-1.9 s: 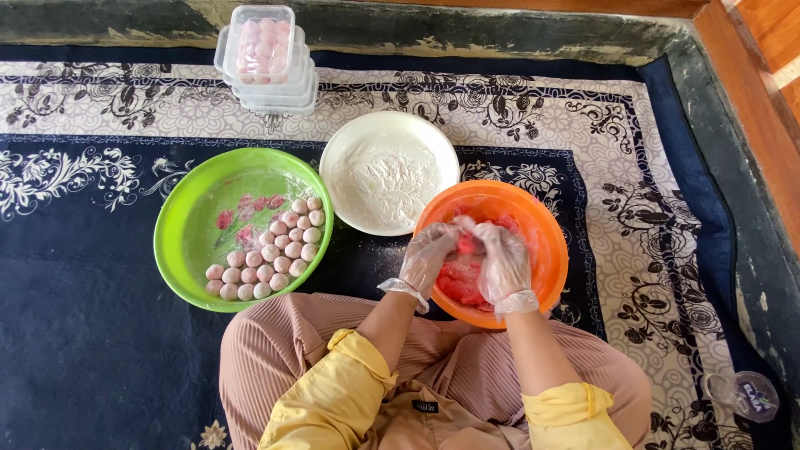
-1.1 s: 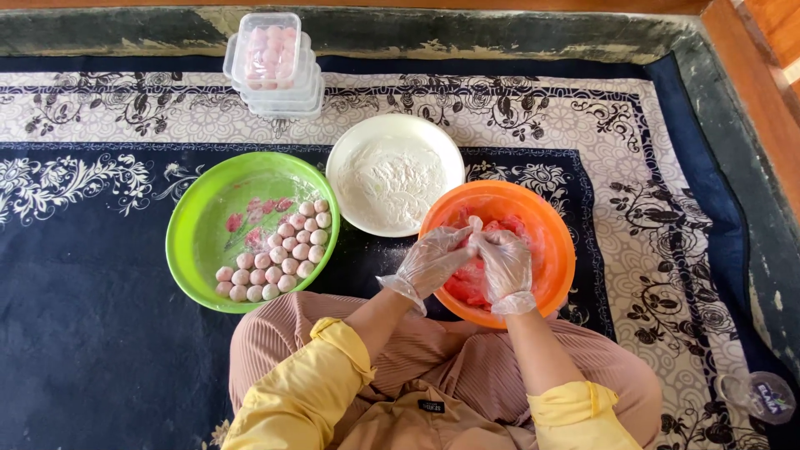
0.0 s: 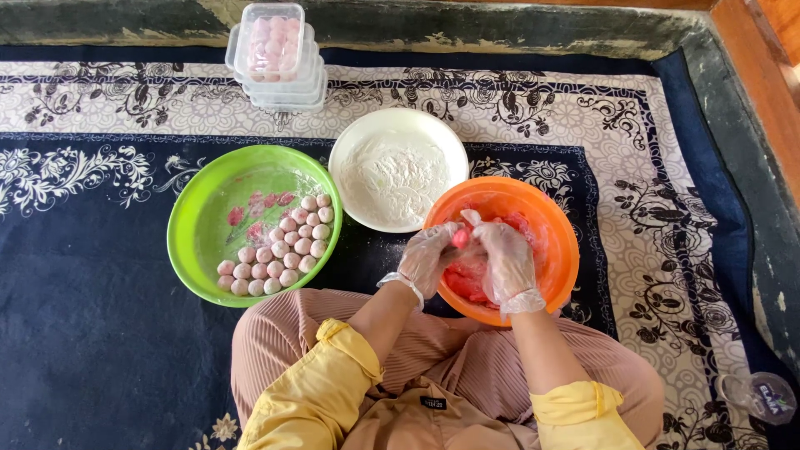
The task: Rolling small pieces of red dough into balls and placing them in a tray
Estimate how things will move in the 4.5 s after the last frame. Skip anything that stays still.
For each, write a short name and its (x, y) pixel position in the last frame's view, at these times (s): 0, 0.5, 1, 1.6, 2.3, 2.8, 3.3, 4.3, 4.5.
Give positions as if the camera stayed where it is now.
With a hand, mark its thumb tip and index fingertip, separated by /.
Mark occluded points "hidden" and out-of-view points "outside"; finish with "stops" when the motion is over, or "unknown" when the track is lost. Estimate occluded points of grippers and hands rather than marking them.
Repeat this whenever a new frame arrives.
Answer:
right hand: (467, 224)/(472, 229) (456, 226)/(459, 226) (440, 242)/(459, 225) (438, 250)/(454, 225) (464, 237)/(477, 237) (454, 236)/(461, 221) (456, 235)/(458, 236) (470, 226)/(463, 232) (466, 224)/(464, 232)

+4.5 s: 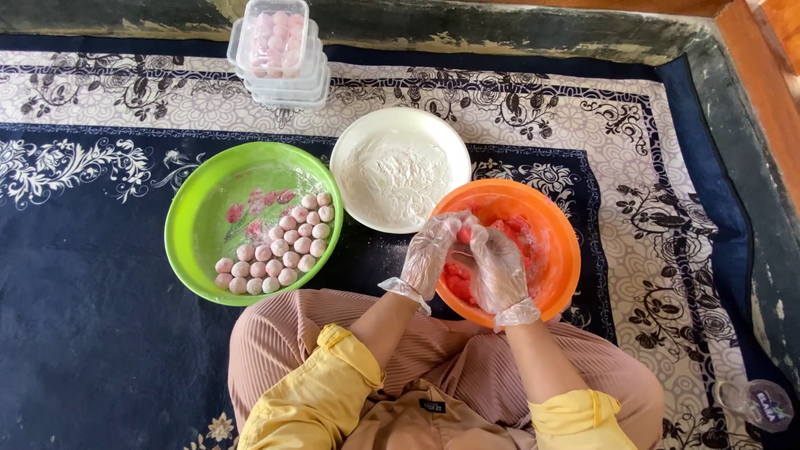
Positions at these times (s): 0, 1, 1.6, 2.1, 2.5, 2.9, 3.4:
left hand: (464, 221)/(474, 220) (470, 226)/(470, 234) (454, 221)/(465, 228) (447, 225)/(426, 203) (458, 226)/(440, 201) (456, 229)/(427, 196) (462, 224)/(442, 202)
right hand: (471, 226)/(468, 234) (483, 226)/(475, 228) (466, 233)/(483, 219) (476, 229)/(482, 215) (455, 237)/(468, 225) (476, 229)/(475, 222) (447, 240)/(468, 222)

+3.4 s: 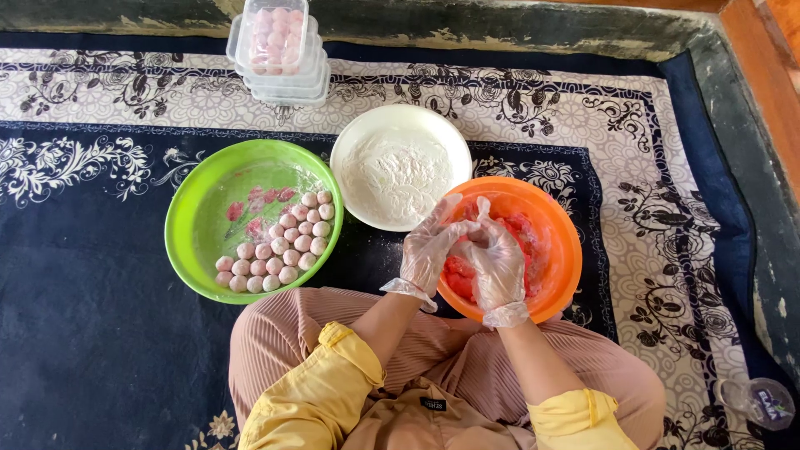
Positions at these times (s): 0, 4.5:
left hand: (462, 223)/(442, 200) (444, 229)/(474, 202)
right hand: (447, 239)/(468, 221) (501, 223)/(498, 194)

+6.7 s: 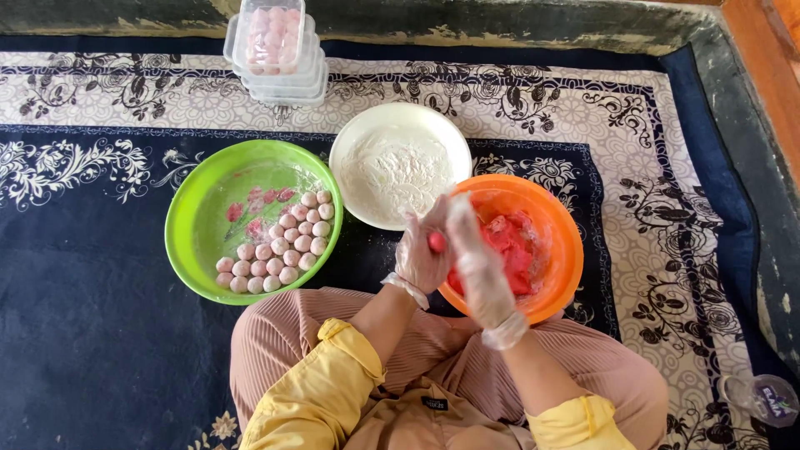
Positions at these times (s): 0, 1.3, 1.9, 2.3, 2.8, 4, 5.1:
small red dough ball: (436, 241) (430, 237) (454, 241) hidden hidden (438, 234) hidden
left hand: (445, 223)/(451, 207) (398, 209)/(433, 183) (437, 208)/(463, 190) (411, 213)/(429, 187) (393, 204)/(418, 180) (402, 204)/(442, 190) (467, 213)/(476, 185)
right hand: (454, 233)/(451, 188) (444, 260)/(441, 194) (438, 247)/(471, 188) (411, 288)/(423, 229) (417, 275)/(423, 213) (481, 258)/(457, 209) (481, 211)/(459, 221)

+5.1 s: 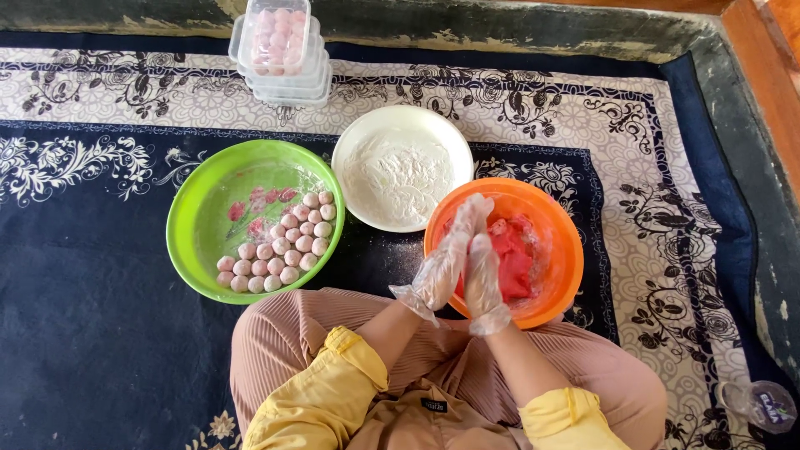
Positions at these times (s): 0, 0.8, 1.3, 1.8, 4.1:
left hand: (470, 216)/(479, 189) (495, 240)/(489, 196) (489, 256)/(497, 204) (430, 211)/(455, 195) (408, 214)/(439, 195)
right hand: (484, 215)/(463, 224) (495, 241)/(483, 221) (537, 236)/(503, 234) (507, 223)/(499, 193) (441, 235)/(443, 199)

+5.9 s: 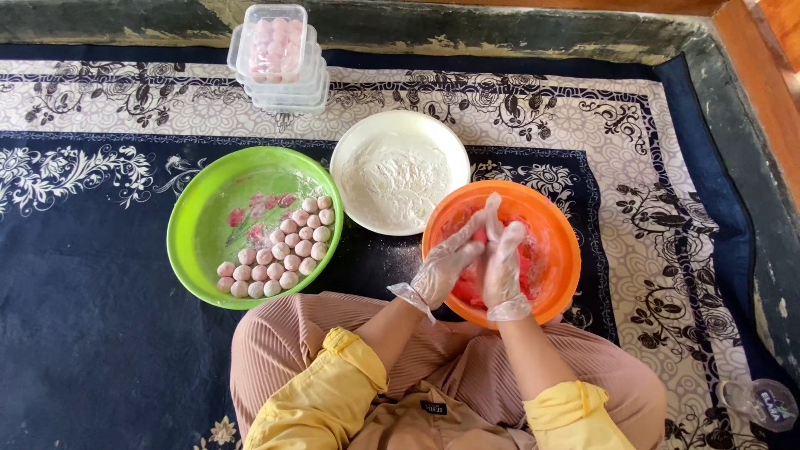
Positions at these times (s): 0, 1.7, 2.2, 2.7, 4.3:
small red dough ball: hidden (460, 255) (477, 253) hidden hidden
left hand: (481, 245)/(483, 219) (477, 242)/(489, 209) (473, 208)/(496, 206) (500, 253)/(510, 221) (481, 246)/(478, 204)
right hand: (516, 221)/(483, 194) (469, 227)/(512, 203) (509, 228)/(510, 202) (528, 219)/(503, 209) (483, 238)/(486, 188)

